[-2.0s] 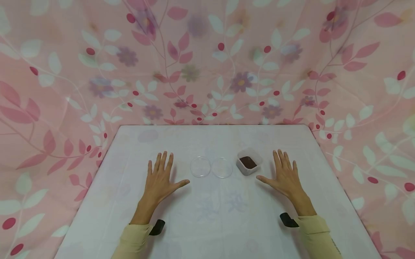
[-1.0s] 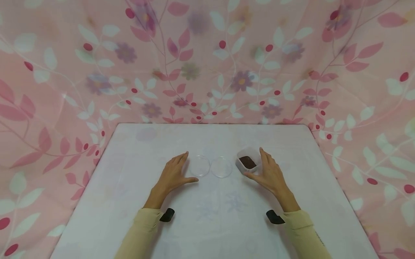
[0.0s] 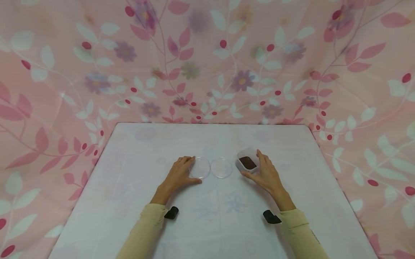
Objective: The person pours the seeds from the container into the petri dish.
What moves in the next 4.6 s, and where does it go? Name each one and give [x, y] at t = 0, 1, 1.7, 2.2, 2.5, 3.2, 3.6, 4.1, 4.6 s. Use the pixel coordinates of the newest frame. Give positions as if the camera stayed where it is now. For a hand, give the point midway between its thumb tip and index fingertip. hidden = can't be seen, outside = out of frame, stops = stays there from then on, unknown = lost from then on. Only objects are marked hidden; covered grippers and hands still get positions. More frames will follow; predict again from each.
square translucent plastic seed container: [248, 161] [248, 160] [247, 159] [245, 158] [242, 156] [234, 154] [229, 155] [221, 156] [217, 156]
right hand: [249, 162] [249, 161] [249, 160] [246, 158] [243, 157] [235, 155] [230, 156] [223, 157] [218, 158]

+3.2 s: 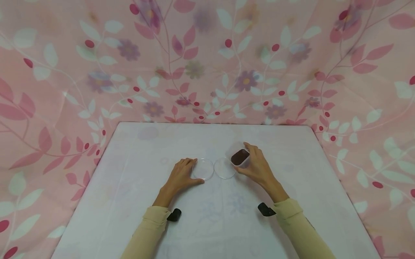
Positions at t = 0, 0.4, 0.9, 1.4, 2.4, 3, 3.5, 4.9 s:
square translucent plastic seed container: [238, 155] [232, 155] [225, 156] [221, 157] [217, 158] [215, 159] stops
right hand: [239, 156] [234, 156] [226, 158] [222, 159] [218, 160] [215, 161] [216, 160] [211, 159]

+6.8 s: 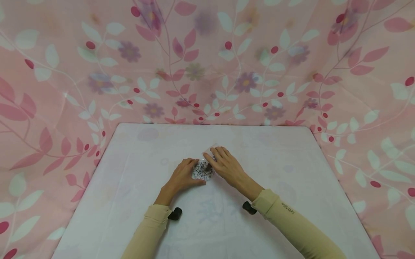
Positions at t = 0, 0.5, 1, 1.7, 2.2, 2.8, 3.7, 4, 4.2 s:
square translucent plastic seed container: [213, 157] [214, 157] [214, 159] [216, 160] [219, 159] [226, 157] [238, 156] [241, 156] [244, 157]
right hand: [209, 159] [209, 160] [212, 158] [215, 158] [219, 160] [227, 157] [238, 157] [242, 158] [245, 157]

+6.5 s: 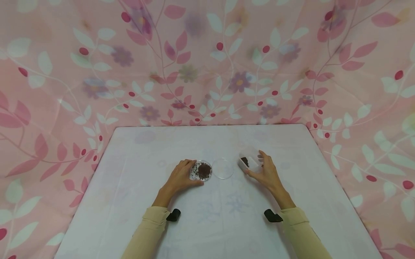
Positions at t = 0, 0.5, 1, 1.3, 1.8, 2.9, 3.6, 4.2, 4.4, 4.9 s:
right hand: [252, 162] [252, 162] [253, 162] [252, 161] [239, 158] [214, 167] stops

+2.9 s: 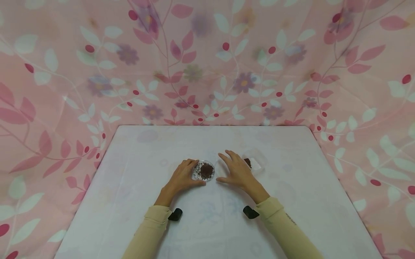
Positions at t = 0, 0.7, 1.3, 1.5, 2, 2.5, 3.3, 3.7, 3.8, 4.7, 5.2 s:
clear round petri dish lid: [224, 169] [224, 169] [225, 169] [225, 169] [225, 168] [225, 168] [224, 167] [222, 167] [222, 167] [215, 167] [212, 167]
right hand: [217, 167] [219, 169] [218, 170] [217, 169] [219, 168] [218, 169] [219, 168] [217, 167] [217, 167] [209, 168] [205, 168]

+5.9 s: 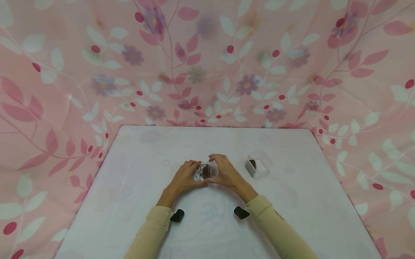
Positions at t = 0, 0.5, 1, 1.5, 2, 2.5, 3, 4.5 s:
clear round petri dish lid: [211, 168] [209, 169] [207, 170] [205, 170] [204, 171] stops
right hand: [206, 170] [202, 172] [200, 171] [199, 171] [197, 173] [195, 174] [194, 176] [196, 177]

